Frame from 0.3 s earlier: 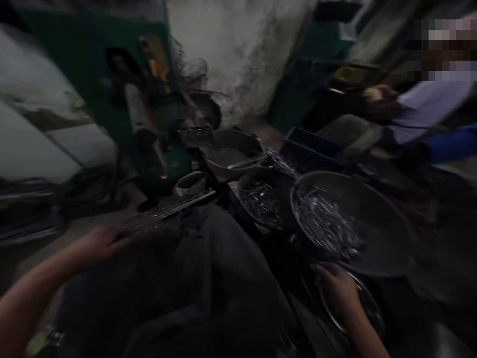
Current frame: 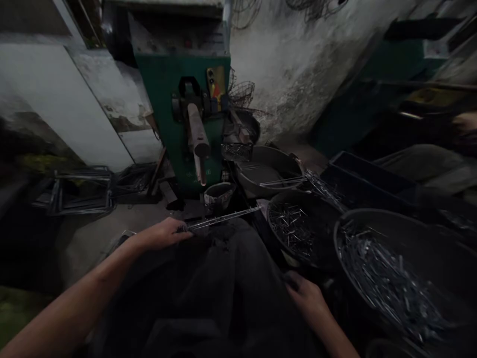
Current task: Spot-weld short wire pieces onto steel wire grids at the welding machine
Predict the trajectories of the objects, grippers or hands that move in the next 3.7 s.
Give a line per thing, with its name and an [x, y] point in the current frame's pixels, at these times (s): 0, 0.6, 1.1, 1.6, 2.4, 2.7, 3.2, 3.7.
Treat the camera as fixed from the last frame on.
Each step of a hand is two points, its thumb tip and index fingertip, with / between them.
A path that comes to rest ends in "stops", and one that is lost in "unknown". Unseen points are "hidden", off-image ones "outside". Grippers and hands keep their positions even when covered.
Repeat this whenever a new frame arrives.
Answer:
steel wire grid: [218, 220] [204, 211] [192, 205] [189, 204] stops
small metal piece: hidden [224, 203] [208, 196] [202, 191] stops
left hand: [194, 232]/[186, 238] [182, 230]/[174, 238] [170, 225]/[162, 235] [168, 218]/[160, 229] [170, 220]/[164, 230] stops
right hand: [283, 281]/[283, 285] [221, 204]/[223, 205] [205, 196]/[210, 198] [199, 190]/[203, 191] [202, 191]/[205, 190] [200, 193]/[202, 194] stops

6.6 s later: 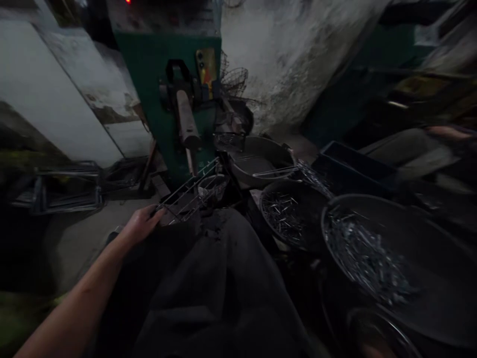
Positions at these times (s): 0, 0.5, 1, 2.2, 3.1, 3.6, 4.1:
steel wire grid: [190, 194] [189, 192] [195, 193] [200, 183] [202, 178] stops
small metal piece: hidden hidden hidden [191, 187] [195, 179] hidden hidden
left hand: [166, 211]/[162, 218] [165, 210]/[163, 211] [168, 209]/[164, 217] [184, 195]/[183, 203] [189, 186]/[189, 197] [195, 182]/[193, 192] [194, 180]/[192, 190]

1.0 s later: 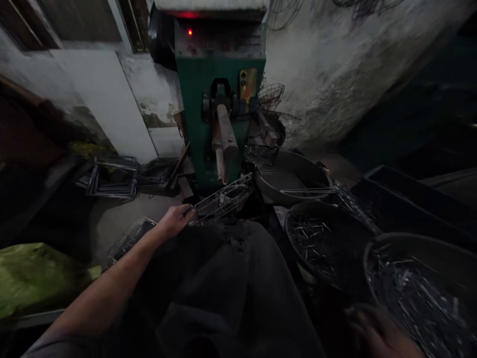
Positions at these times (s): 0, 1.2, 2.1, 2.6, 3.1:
steel wire grid: [222, 201] [228, 191] [231, 187] stops
left hand: [196, 211]/[190, 218] [212, 200]/[209, 209] [218, 193]/[216, 203] [223, 189]/[220, 199] [223, 188]/[219, 197]
right hand: [357, 310]/[344, 309] [220, 195]/[226, 195] [225, 188]/[231, 189] [228, 196]/[229, 194] [227, 198]/[227, 193]

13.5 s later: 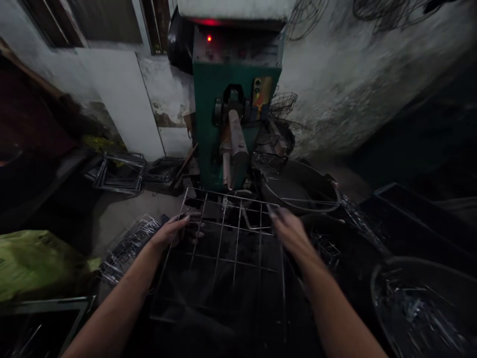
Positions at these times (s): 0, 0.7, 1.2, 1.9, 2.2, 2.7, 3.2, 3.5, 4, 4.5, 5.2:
steel wire grid: [224, 261] [214, 256] [214, 257] [213, 257] [212, 254] [213, 245] [214, 247] [227, 252] [232, 248] [226, 249] [226, 254]
rectangular wire frame: [224, 261] [214, 256] [214, 257] [213, 257] [212, 254] [213, 245] [214, 247] [227, 252] [232, 248] [226, 249] [226, 254]
short bent wire piece: [270, 209] [232, 205] [230, 204] [229, 207] [227, 205] [220, 198] [219, 197] [233, 207] [239, 203] [240, 203] [239, 208]
left hand: [190, 218]/[199, 215] [185, 221]/[195, 216] [185, 221]/[194, 217] [180, 224]/[191, 218] [176, 221]/[189, 216] [177, 213]/[189, 211] [178, 213]/[189, 213] [190, 212]/[202, 214] [201, 205]/[212, 210] [196, 210]/[209, 210] [195, 213]/[206, 217]
right hand: [264, 213]/[261, 216] [245, 207]/[246, 207] [244, 204]/[246, 204] [240, 214]/[238, 219] [238, 212]/[236, 217] [232, 202]/[231, 207] [231, 201]/[231, 205] [248, 207]/[246, 211] [255, 206]/[253, 210] [255, 211]/[254, 210] [390, 325]/[385, 324]

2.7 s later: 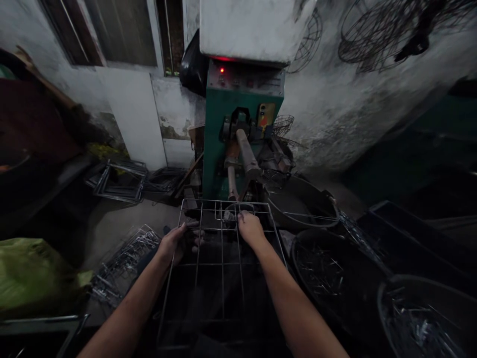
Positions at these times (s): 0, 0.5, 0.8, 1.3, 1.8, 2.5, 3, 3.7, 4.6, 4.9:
steel wire grid: [222, 259] [223, 260] [236, 266] [240, 261] [235, 263] [233, 268] [239, 273] [240, 274] [235, 265] [240, 261]
rectangular wire frame: [222, 259] [223, 260] [236, 266] [240, 261] [235, 263] [233, 268] [239, 273] [240, 274] [235, 265] [240, 261]
short bent wire piece: [227, 211] [227, 210] [240, 219] [245, 216] [248, 216] [245, 221] [248, 221] [249, 222] hidden hidden
short wire piece: hidden hidden hidden hidden hidden hidden hidden [320, 235] [244, 212] [243, 203]
left hand: [188, 224]/[199, 223] [189, 225]/[199, 224] [201, 224]/[212, 226] [211, 217]/[221, 222] [206, 222]/[218, 223] [203, 224]/[213, 229] [209, 225]/[217, 228] [209, 225]/[219, 229] [207, 224]/[216, 227] [208, 218]/[218, 220]
right hand: [240, 215]/[238, 219] [239, 214]/[238, 218] [255, 221]/[252, 225] [261, 219]/[259, 223] [263, 224]/[261, 223] [398, 347]/[393, 346] [403, 345]/[399, 350] [323, 237]/[319, 233] [247, 217]/[244, 214] [248, 208]/[245, 206]

